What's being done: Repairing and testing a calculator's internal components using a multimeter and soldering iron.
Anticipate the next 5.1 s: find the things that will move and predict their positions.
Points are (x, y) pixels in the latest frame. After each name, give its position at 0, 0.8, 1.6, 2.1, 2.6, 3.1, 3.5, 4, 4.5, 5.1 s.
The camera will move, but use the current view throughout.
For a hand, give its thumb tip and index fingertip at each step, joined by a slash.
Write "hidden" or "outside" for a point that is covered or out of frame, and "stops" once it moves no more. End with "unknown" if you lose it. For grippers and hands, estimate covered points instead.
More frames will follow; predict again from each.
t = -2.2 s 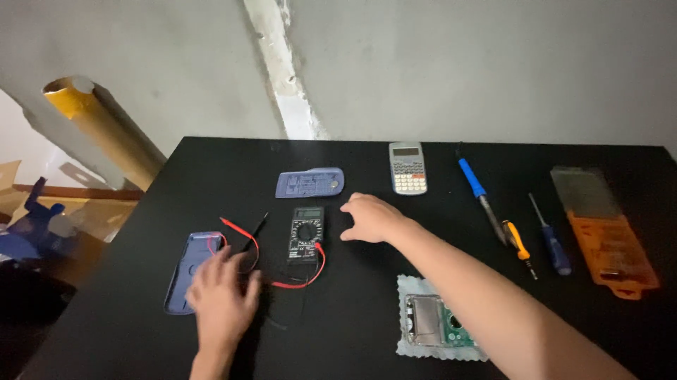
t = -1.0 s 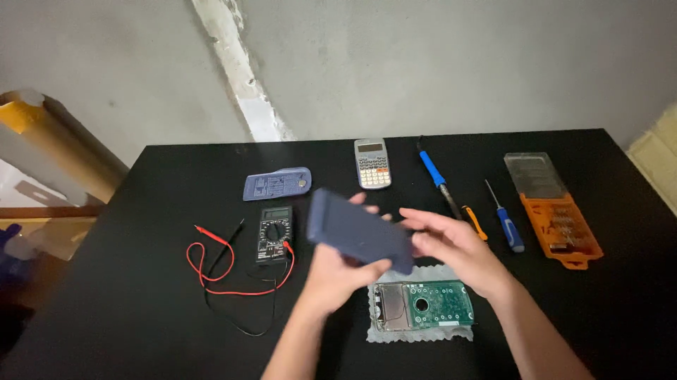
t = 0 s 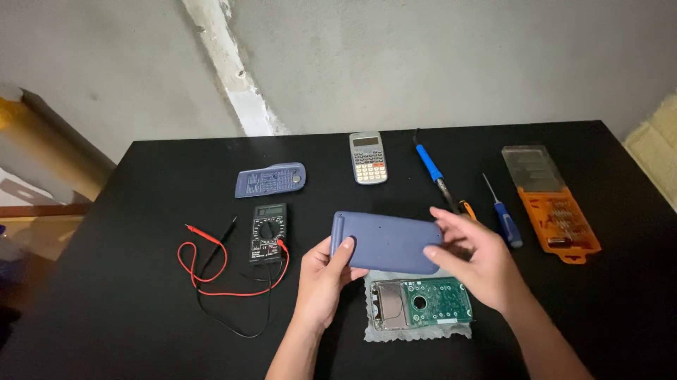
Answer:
blue calculator back cover: (386, 243) (487, 254) (479, 286) (421, 299) (423, 297) (439, 276) (424, 290) (405, 357) (369, 361) (328, 319)
left hand: (348, 243)/(362, 242) (369, 319)/(362, 256) (385, 339)/(376, 276) (378, 348)/(362, 258) (381, 348)/(364, 261) (385, 347)/(369, 266) (379, 347)/(371, 267) outside/(398, 323) outside/(344, 327) (310, 329)/(281, 297)
right hand: (432, 255)/(433, 210) (494, 297)/(509, 240) (496, 329)/(484, 265) (447, 334)/(426, 272) (448, 332)/(428, 270) (460, 317)/(443, 256) (449, 327)/(430, 270) outside/(401, 325) outside/(378, 332) (370, 356)/(364, 329)

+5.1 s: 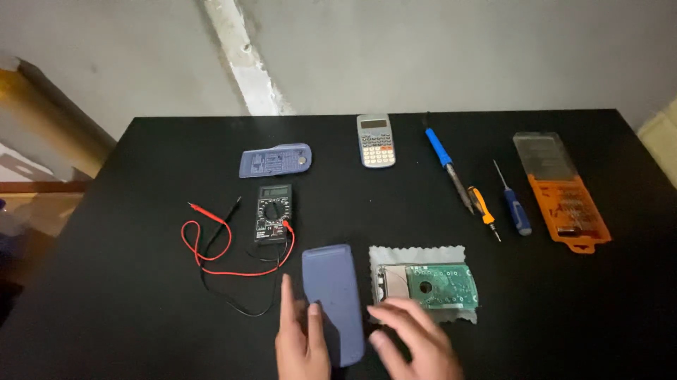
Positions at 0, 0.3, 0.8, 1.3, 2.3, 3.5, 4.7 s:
blue calculator back cover: (333, 303) (314, 304) stops
opened calculator with green circuit board: (426, 286) (426, 286) (426, 286) (426, 286) (426, 286) (406, 282) (411, 280)
left hand: (314, 312)/(285, 280) (303, 313)/(288, 281) (374, 348)/(369, 312) (397, 359)/(381, 312) (377, 320)/(375, 315) (380, 305)/(388, 306) (381, 298)/(389, 301)
right hand: (374, 341)/(369, 314) (396, 312)/(393, 302) (397, 312)/(396, 312) (395, 313)/(395, 313) (393, 319)/(390, 316) (392, 306)/(386, 301) (397, 303)/(390, 297)

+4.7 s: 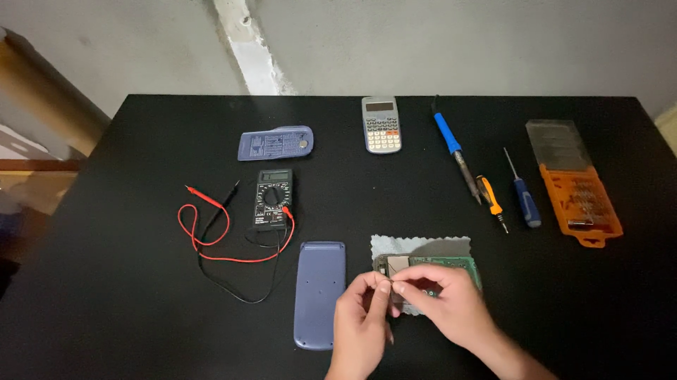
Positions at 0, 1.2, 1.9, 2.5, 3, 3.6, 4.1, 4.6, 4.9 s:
left hand: (385, 285)/(393, 288) (378, 286)/(388, 291) (383, 288)/(394, 294) (393, 299)/(396, 306) (383, 285)/(390, 288) (384, 287)/(384, 297) (385, 292)/(385, 295) stops
right hand: (401, 291)/(394, 284) (395, 297)/(394, 288) (397, 293)/(388, 286) (402, 300)/(401, 290) (397, 296)/(395, 289) (398, 294)/(396, 287) (400, 296)/(397, 290) (401, 193)/(416, 175) (365, 142)/(405, 138)

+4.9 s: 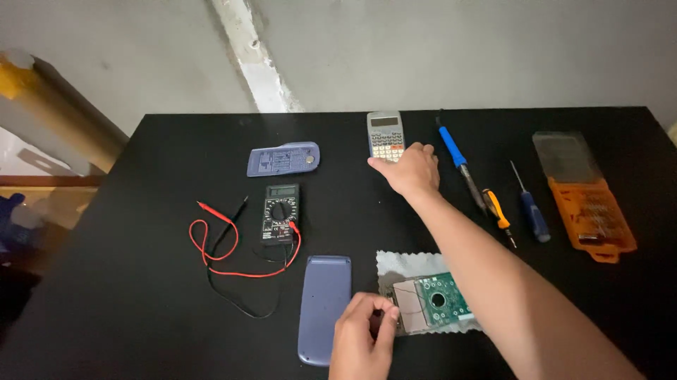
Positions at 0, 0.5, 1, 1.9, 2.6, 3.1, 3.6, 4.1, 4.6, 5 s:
opened calculator with green circuit board: (437, 302) (445, 311) (449, 318) (445, 312) stops
grey scientific calculator: (386, 138) (420, 159) (424, 180) stops
left hand: (392, 315)/(392, 317) (395, 320)/(395, 323) (400, 321)/(399, 328) (404, 362)/(385, 294) (401, 355)/(385, 291) (406, 338)/(399, 333) (403, 326)/(401, 323) (406, 327)/(401, 318) (405, 326)/(404, 321) (410, 335)/(406, 322)
right hand: (373, 161)/(413, 156) (409, 184)/(452, 177) (431, 270)/(428, 257) (423, 344)/(423, 341) (420, 344)/(421, 344) (414, 335)/(413, 329) (415, 329)/(414, 326) stops

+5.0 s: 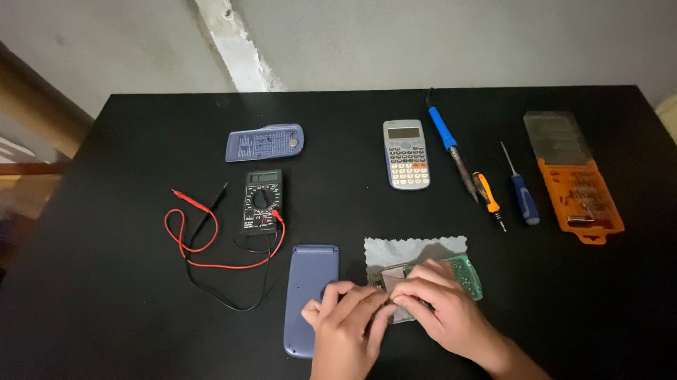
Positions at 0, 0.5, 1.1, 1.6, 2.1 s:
left hand: (393, 310)/(388, 298) (378, 313)/(380, 309) (396, 335)/(365, 265) (394, 329)/(367, 263) (394, 330)/(372, 266)
right hand: (397, 301)/(396, 300) (398, 310)/(397, 304) (394, 317)/(395, 318) (399, 316)/(403, 319) (401, 320)/(407, 322)

